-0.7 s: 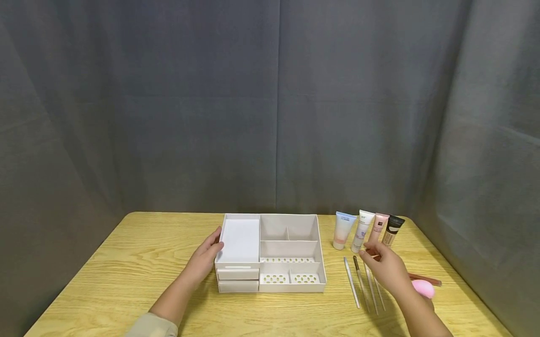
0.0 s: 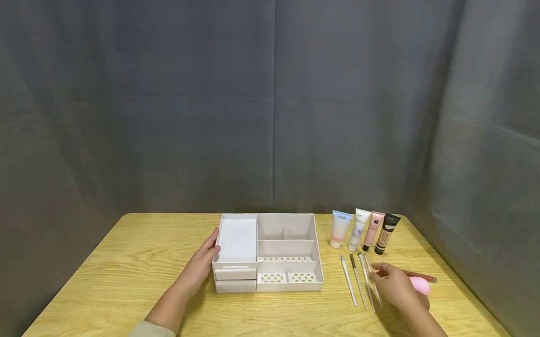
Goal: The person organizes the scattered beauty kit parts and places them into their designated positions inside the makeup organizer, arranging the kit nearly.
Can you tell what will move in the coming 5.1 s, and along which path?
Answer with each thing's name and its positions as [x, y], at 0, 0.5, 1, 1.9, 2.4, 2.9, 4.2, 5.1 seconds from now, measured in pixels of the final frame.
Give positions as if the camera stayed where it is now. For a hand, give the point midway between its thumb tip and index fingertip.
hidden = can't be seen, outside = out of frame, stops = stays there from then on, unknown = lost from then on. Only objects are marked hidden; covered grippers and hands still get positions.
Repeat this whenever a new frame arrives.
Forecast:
thin white fine-tipped makeup brush: [373, 281] [373, 281] [373, 281] [374, 277] [363, 269] [337, 253] [268, 225] [226, 231]
right hand: [366, 263] [368, 271] [367, 275] [370, 273] [359, 261] [334, 249] [268, 225] [228, 230]

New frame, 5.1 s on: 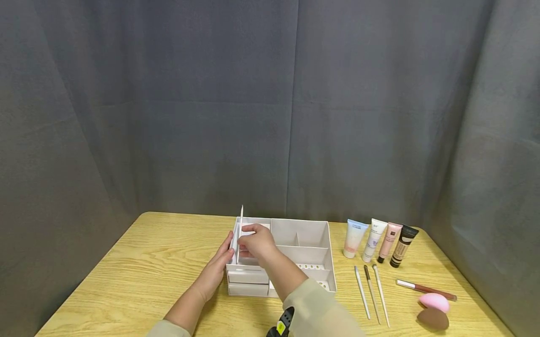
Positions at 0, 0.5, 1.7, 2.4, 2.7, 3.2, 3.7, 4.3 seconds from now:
right hand: [242, 233] [239, 239] [237, 241] [249, 234] [264, 232] [290, 233] [323, 239] [351, 250]

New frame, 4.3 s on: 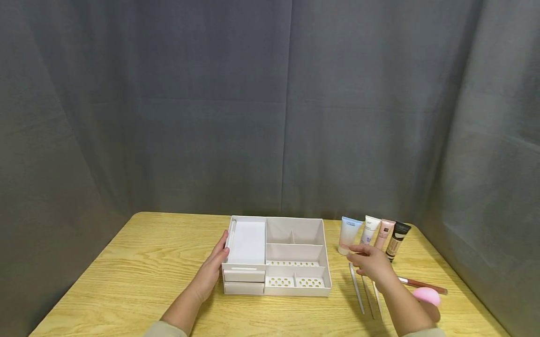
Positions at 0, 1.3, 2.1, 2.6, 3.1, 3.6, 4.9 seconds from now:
white makeup brush with fluffy tip: [376, 293] [376, 293] [378, 291] [378, 288] [370, 277] [360, 268] [322, 249]
right hand: [345, 247] [366, 271] [370, 275] [369, 269] [362, 258] [354, 251] [318, 234]

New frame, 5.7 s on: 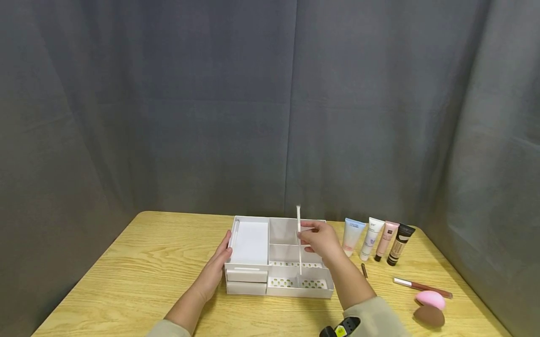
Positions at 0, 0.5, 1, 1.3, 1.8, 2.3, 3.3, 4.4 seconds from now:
white makeup brush with fluffy tip: [300, 240] [283, 233] [270, 229] [262, 229] [248, 231] [242, 234] [238, 240] [237, 241]
right hand: [299, 226] [283, 222] [272, 217] [265, 217] [251, 219] [246, 223] [242, 233] [243, 233]

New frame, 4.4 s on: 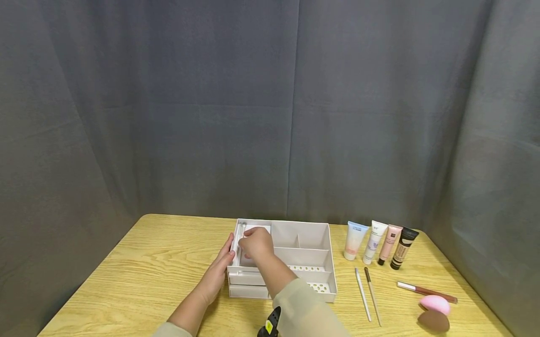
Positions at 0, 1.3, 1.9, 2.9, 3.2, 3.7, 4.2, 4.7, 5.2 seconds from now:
slim makeup brush with dark metallic head: [373, 296] [373, 296] [373, 296] [373, 296] [373, 296] [373, 296] [375, 295] [375, 290] [366, 278]
right hand: [245, 235] [282, 227] [318, 237] [361, 260] [363, 266] [363, 271] [364, 274] [366, 268] [359, 255]

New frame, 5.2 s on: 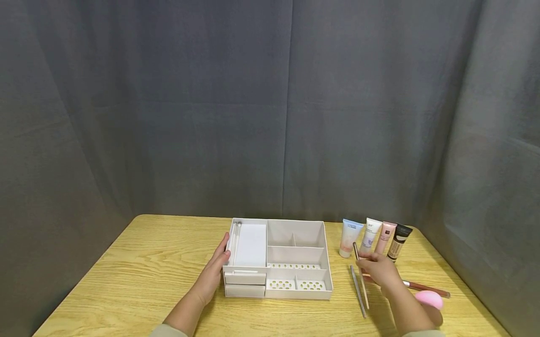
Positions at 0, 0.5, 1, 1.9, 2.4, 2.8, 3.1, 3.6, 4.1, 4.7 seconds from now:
slim makeup brush with dark metallic head: [361, 275] [356, 266] [341, 258] [301, 245] [285, 238] [273, 234] [262, 234] [250, 235] [244, 237] [242, 242]
right hand: [354, 253] [350, 245] [337, 237] [299, 223] [284, 219] [274, 215] [265, 214] [253, 216] [248, 220] [244, 228]

